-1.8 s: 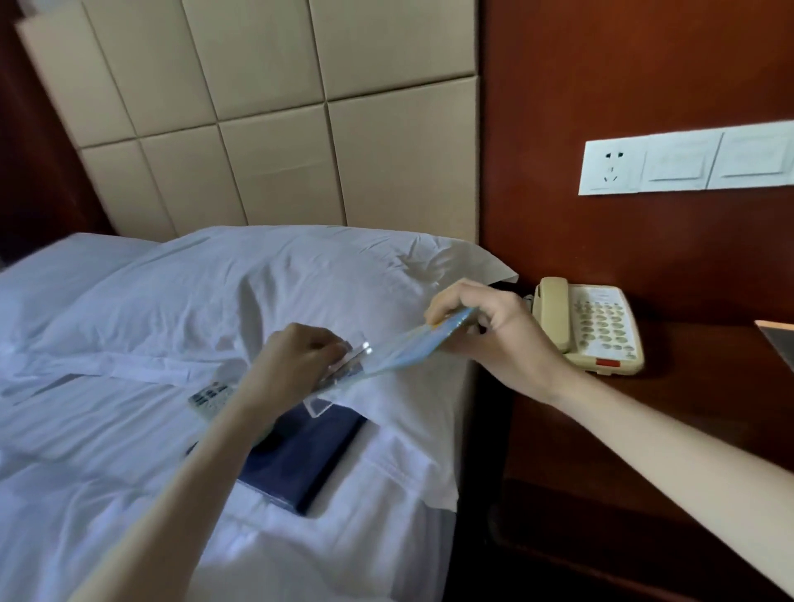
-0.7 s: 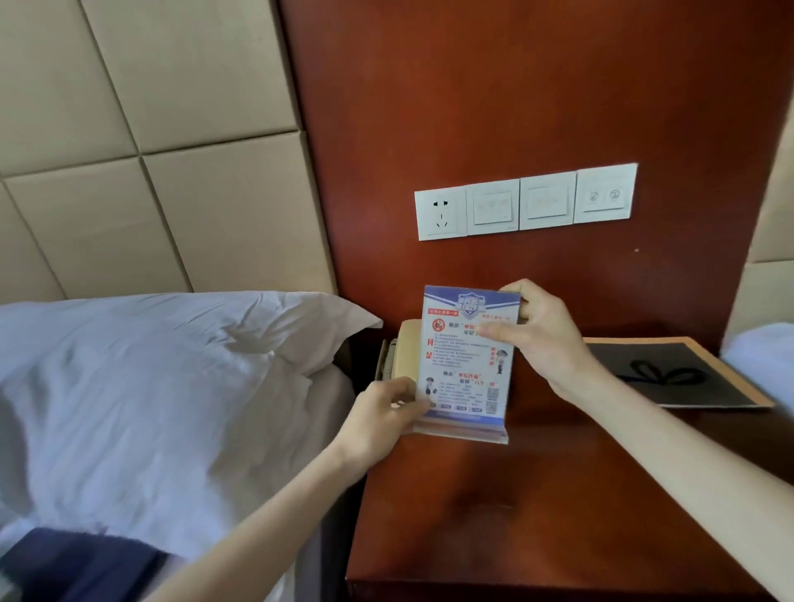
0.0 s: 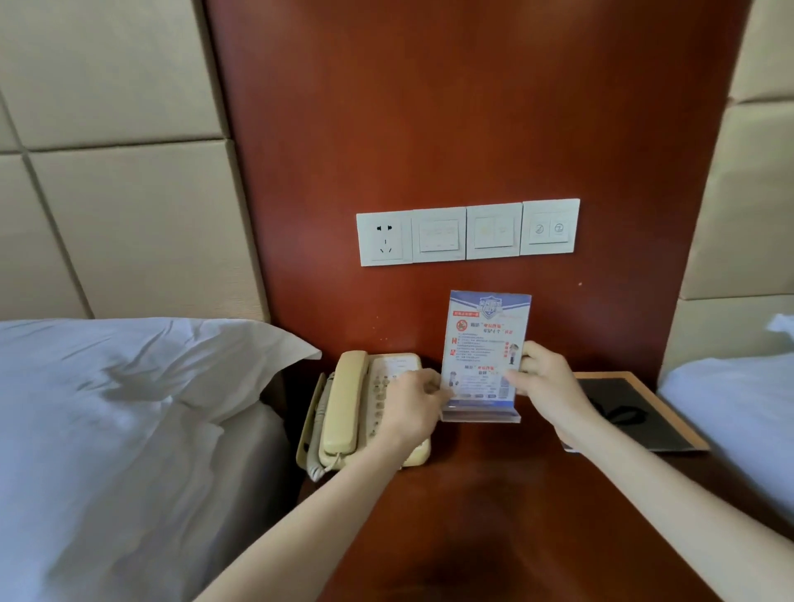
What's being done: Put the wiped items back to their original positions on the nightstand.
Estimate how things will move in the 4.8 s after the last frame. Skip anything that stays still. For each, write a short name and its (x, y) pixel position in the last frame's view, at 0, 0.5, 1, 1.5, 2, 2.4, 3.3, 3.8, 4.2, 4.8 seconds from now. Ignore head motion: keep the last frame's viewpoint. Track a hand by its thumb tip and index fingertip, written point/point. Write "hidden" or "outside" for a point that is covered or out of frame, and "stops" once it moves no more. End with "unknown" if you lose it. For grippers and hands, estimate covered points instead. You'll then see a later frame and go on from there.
left hand: (448, 389)/(451, 395) (462, 374)/(465, 381) (463, 369)/(468, 376) (473, 368)/(461, 362) (419, 350)/(432, 355) (357, 363)/(372, 369) outside outside outside outside
right hand: (505, 371)/(497, 355) (515, 360)/(509, 347) (520, 358)/(515, 348) (520, 360)/(525, 350) (514, 343)/(511, 340) (448, 353)/(438, 359) outside outside outside outside

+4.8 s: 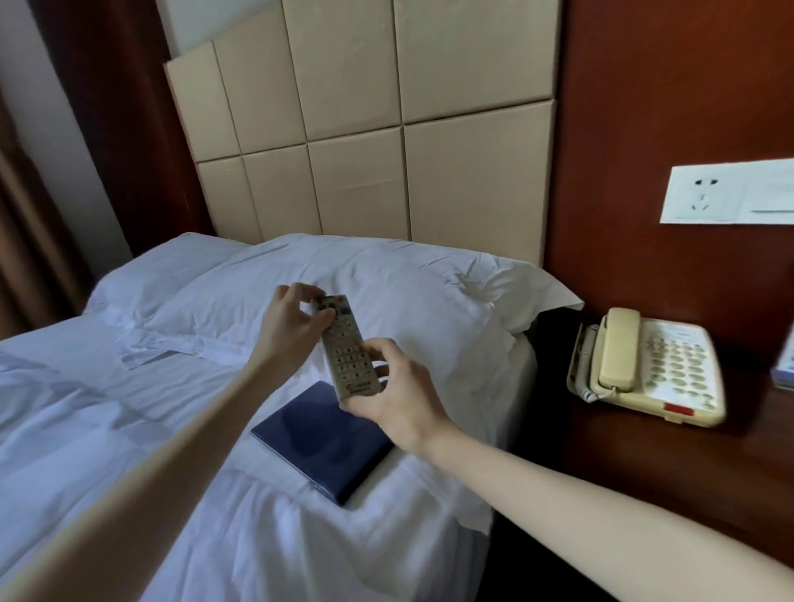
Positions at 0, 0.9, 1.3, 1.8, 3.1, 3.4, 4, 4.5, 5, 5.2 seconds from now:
light grey remote control: (346, 350) (603, 305) (737, 340) outside (761, 396) (757, 407) stops
left hand: (324, 306)/(321, 296) (576, 271)/(573, 249) (707, 310)/(708, 280) (772, 384)/(767, 358) (703, 330)/(715, 323) (676, 309)/(688, 309) (485, 323)/(503, 323) (322, 377)/(324, 372) (303, 393)/(292, 405) (298, 381)/(292, 392)
right hand: (338, 399)/(356, 344) (596, 359)/(616, 301) (720, 395)/(744, 337) (781, 454)/outside (741, 416)/(763, 392) (730, 380)/(746, 353) (584, 332)/(581, 317) (401, 410)/(400, 389) (365, 458)/(365, 413) (365, 463)/(364, 411)

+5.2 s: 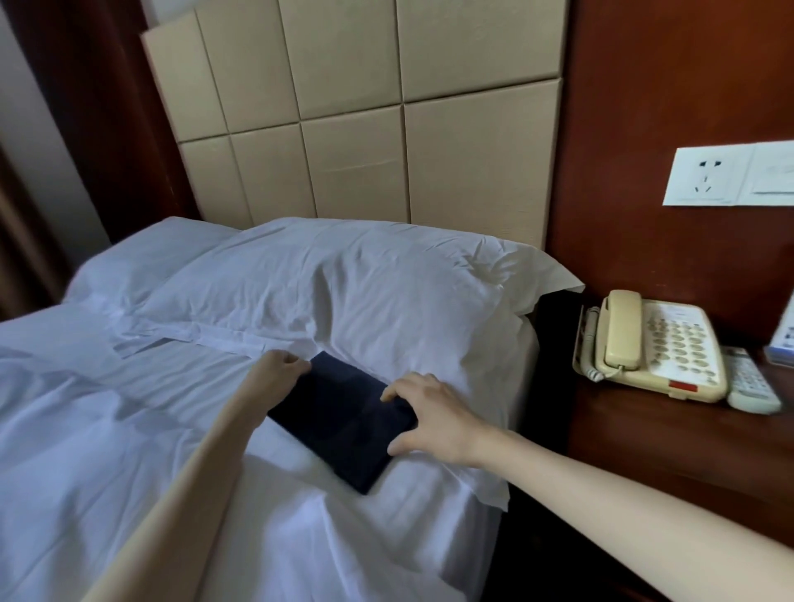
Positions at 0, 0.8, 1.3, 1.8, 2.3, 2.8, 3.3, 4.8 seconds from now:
navy blue folder: (341, 420) (404, 385) (529, 328) (639, 325) outside outside outside outside
left hand: (306, 366)/(300, 377) (359, 303)/(360, 310) (516, 345)/(530, 338) (652, 308)/(652, 317) (747, 327)/(736, 333) outside outside outside
right hand: (382, 445)/(378, 394) (462, 411)/(448, 364) (580, 355)/(579, 321) (684, 382)/(687, 325) outside outside outside outside

